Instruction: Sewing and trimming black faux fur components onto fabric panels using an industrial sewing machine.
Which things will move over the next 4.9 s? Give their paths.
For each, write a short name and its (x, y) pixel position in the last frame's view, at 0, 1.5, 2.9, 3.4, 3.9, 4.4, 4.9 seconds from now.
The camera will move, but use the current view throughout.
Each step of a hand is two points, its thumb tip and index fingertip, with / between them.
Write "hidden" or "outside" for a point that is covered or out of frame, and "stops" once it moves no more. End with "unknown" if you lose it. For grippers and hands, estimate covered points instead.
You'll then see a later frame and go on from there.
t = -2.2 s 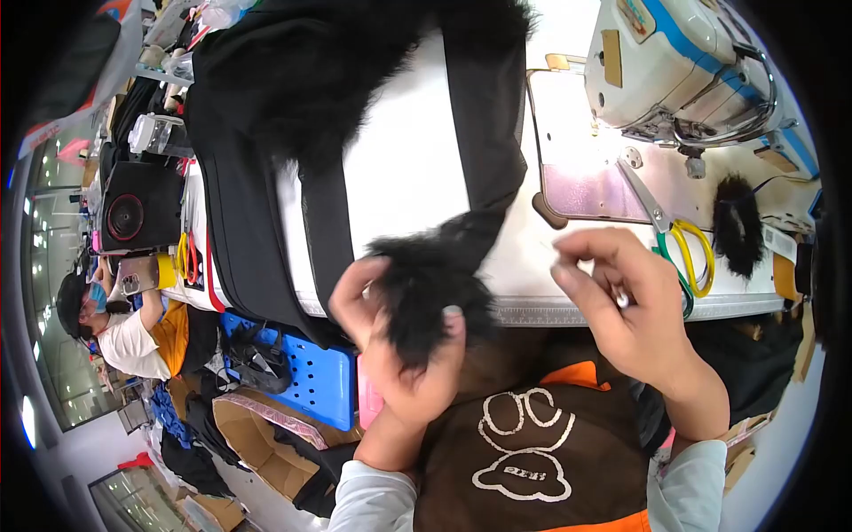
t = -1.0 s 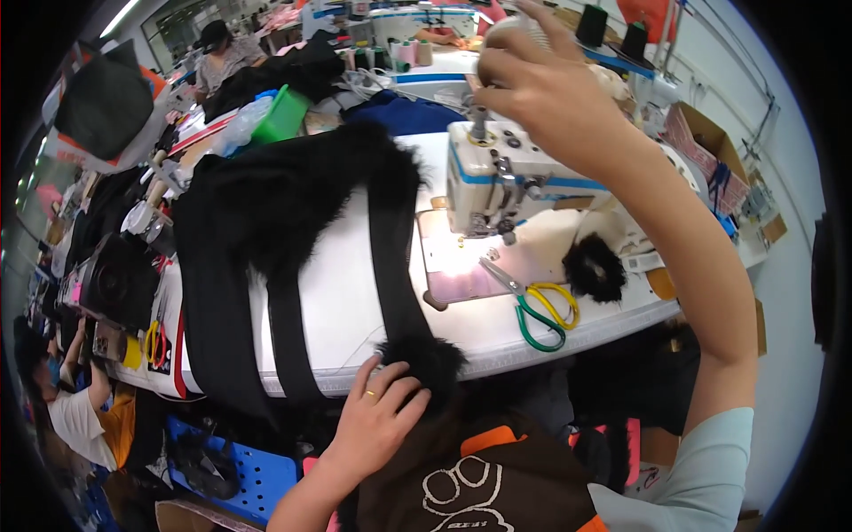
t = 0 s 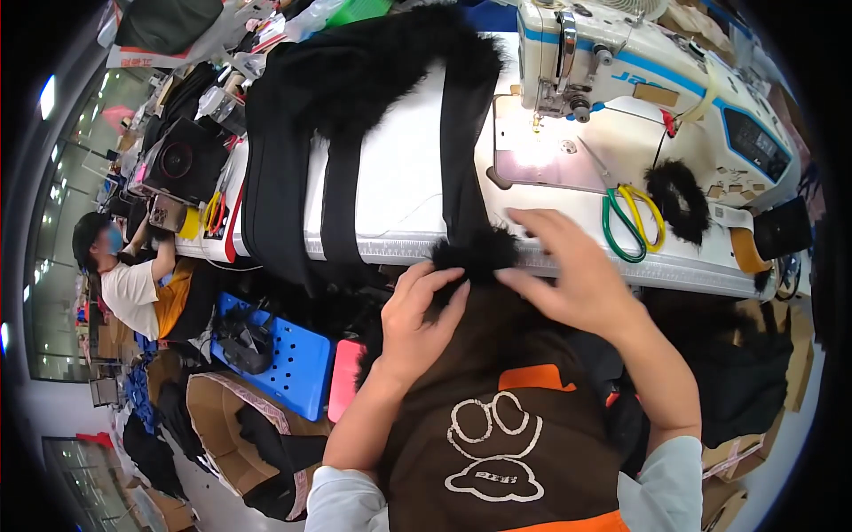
black fur-trimmed garment with long sleeves: (461, 173) (478, 215) (479, 203) (473, 190) (477, 190) (465, 154) (474, 134)
left hand: (458, 288)/(454, 268) (457, 314)/(443, 287) (472, 292)/(465, 265) (480, 288)/(482, 265) (482, 288)/(491, 265) (479, 251)/(470, 219) (461, 207)/(457, 180)
right hand: (520, 268)/(515, 216) (510, 307)/(523, 303) (521, 306)/(527, 271) (509, 308)/(501, 269) (521, 278)/(526, 270) (531, 261)/(528, 218) (544, 203)/(537, 177)

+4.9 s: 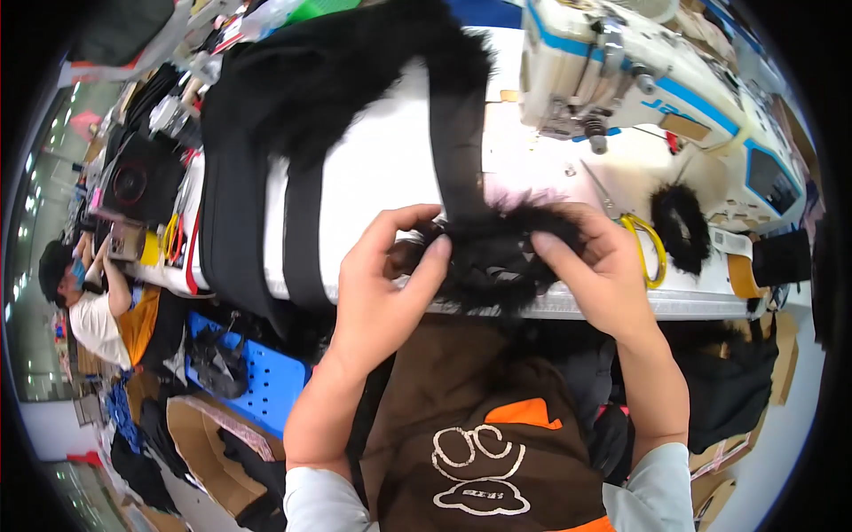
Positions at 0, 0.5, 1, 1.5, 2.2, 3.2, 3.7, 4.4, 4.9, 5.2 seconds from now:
black fur-trimmed garment with long sleeves: (458, 160) (430, 166) (436, 150) (438, 123) (439, 130) (447, 130) (444, 136) (450, 146) (433, 143) (449, 126)
black faux fur ring: (680, 227) (678, 216) (727, 278) (615, 271) (459, 224) (480, 248) (469, 238) (476, 233) (471, 238) (489, 204)
scissors with green and yellow handles: (620, 221) (620, 221) (620, 221) (620, 221) (620, 221) (620, 221) (620, 221) (620, 221) (623, 199) (655, 188)
left hand: (443, 251)/(437, 216) (362, 227)/(361, 226) (351, 212)/(332, 170) (389, 214)/(398, 171) (454, 299)/(472, 249) (431, 216)/(437, 217) (414, 199)/(432, 178) (412, 203)/(402, 167) (438, 289)/(466, 266) (472, 244)/(473, 217)
right hand: (540, 245)/(531, 211) (660, 257)/(663, 238) (761, 283)/(757, 277) (664, 275)/(654, 228) (508, 284)/(476, 257) (522, 307)/(538, 297) (495, 285)/(498, 242) (497, 275)/(495, 248) (614, 252)/(600, 222) (584, 252)/(577, 226)

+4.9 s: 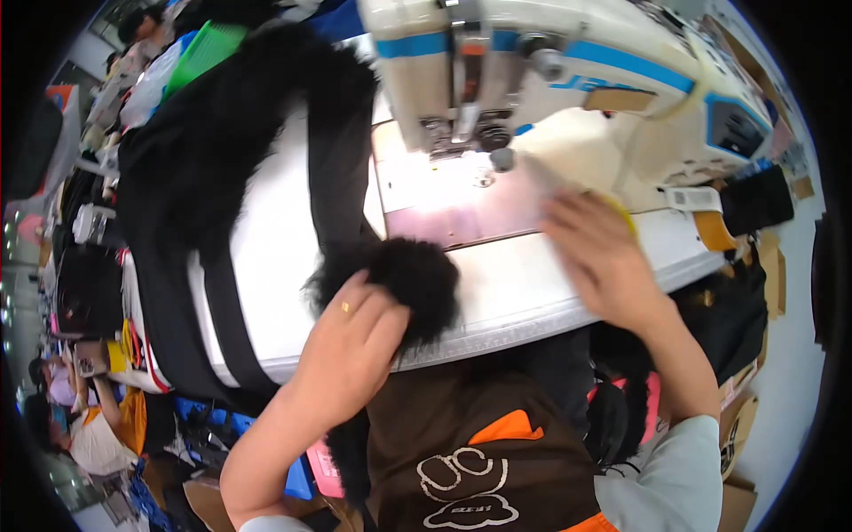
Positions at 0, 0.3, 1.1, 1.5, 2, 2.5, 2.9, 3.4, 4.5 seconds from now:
black fur-trimmed garment with long sleeves: (338, 186) (346, 166) (350, 180) (348, 181) (349, 181) (357, 183) (348, 157) (351, 154) (354, 137)
black faux fur ring: (402, 286) (411, 248) (404, 259) (402, 263) (407, 261) (414, 276) (391, 236) (401, 226) (414, 193)
scissors with green and yellow handles: (572, 197) (614, 179) stops
left hand: (384, 343)/(404, 317) (403, 296)/(397, 264) (395, 289)/(391, 282) (400, 287)/(387, 289) (402, 329)/(383, 307) (408, 351)/(416, 323) (411, 305)/(410, 280) (412, 292)/(414, 268) (418, 251)/(427, 226)
right hand: (573, 252)/(550, 223) (535, 271)/(520, 248) (455, 299)/(433, 288) (460, 287)/(444, 275) (460, 298)/(448, 282) (474, 322)/(452, 304) (467, 275)/(447, 262) (479, 267)/(465, 255) (499, 231)/(462, 210)

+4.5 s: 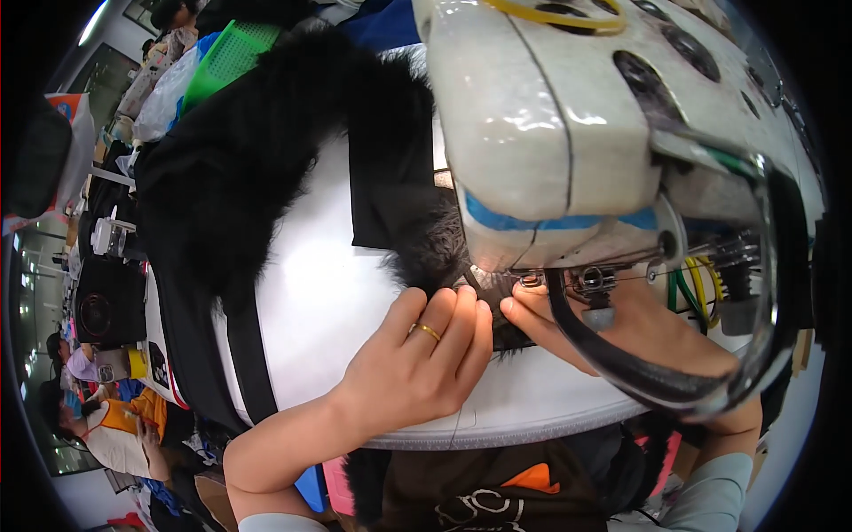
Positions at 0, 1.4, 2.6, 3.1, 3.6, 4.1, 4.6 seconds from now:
black fur-trimmed garment with long sleeves: (390, 193) (367, 193) (392, 190) (393, 189) stops
black faux fur ring: (459, 269) (497, 310) (489, 281) (485, 273) (482, 271) (501, 290) (505, 287)
left hand: (458, 336)/(470, 311) (456, 326)/(470, 302) (453, 331)/(479, 302) (464, 331)/(476, 306) (461, 329)/(481, 298) (459, 317)/(482, 284) (452, 303)/(473, 275)
right hand: (549, 319)/(513, 298) (560, 331)/(554, 324) (556, 327)/(527, 315) (562, 319)/(538, 309) (560, 316)/(530, 309) (560, 306)/(530, 285) (567, 297)/(558, 281)

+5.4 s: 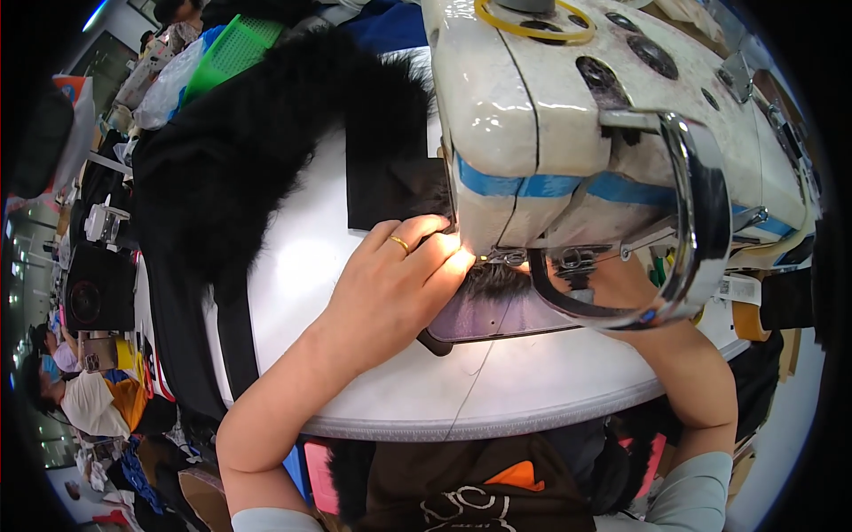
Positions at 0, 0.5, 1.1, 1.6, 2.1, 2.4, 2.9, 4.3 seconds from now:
black fur-trimmed garment with long sleeves: (385, 176) (384, 185) (370, 187) (370, 186) (371, 176) (368, 184) (376, 177) (366, 178)
black faux fur ring: (493, 277) (490, 285) (488, 300) (483, 303) (477, 295) (481, 297) (489, 300) (489, 283)
left hand: (433, 289)/(458, 266) (456, 312)/(468, 296) (436, 302)/(443, 284) (424, 309)/(437, 283) (426, 293)/(438, 274) (432, 302)/(447, 280) (434, 312)/(437, 299) (431, 297)/(438, 286)
right hand: (548, 278)/(544, 265) (527, 302)/(523, 274) (548, 302)/(546, 293) (554, 320)/(539, 309) (538, 300)/(511, 283) (566, 304)/(572, 303) (566, 302)/(521, 288) (559, 287)/(557, 280)

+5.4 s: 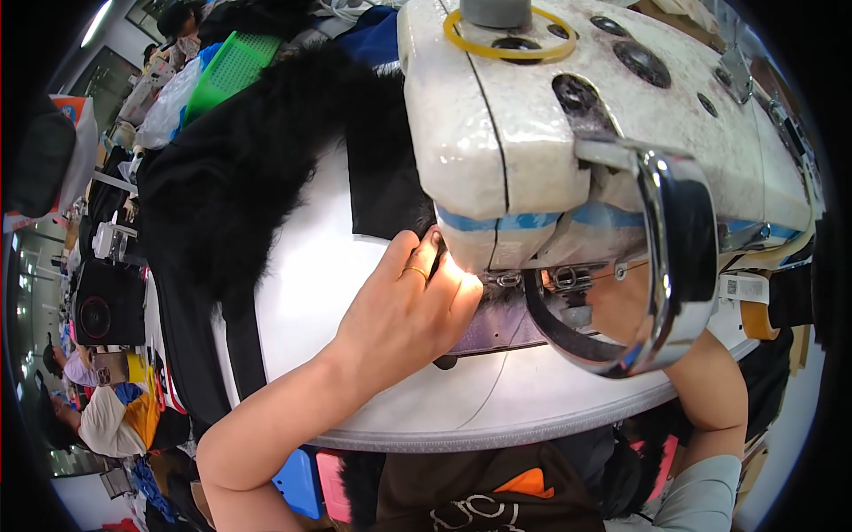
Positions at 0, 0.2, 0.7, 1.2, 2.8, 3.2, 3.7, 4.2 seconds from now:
black fur-trimmed garment with long sleeves: (383, 189) (385, 192) (375, 199) (363, 197) (372, 198) (379, 187) (381, 182) (377, 192)
black faux fur ring: (497, 293) (495, 294) (497, 318) hidden (495, 300) (502, 295) (502, 289) (499, 303)
left hand: (445, 296)/(450, 288) (441, 298)/(450, 284) (449, 315)/(463, 299) (439, 288)/(445, 279) (445, 303)/(450, 288) (451, 303)/(461, 287) (455, 292)/(464, 281) (449, 319)/(459, 298)
right hand: (556, 277)/(540, 229) (554, 281)/(543, 247) (536, 311)/(534, 306) (554, 307)/(561, 299) (566, 308)/(570, 302) (586, 307)/(592, 302) (581, 290)/(573, 279) (563, 299)/(559, 294)

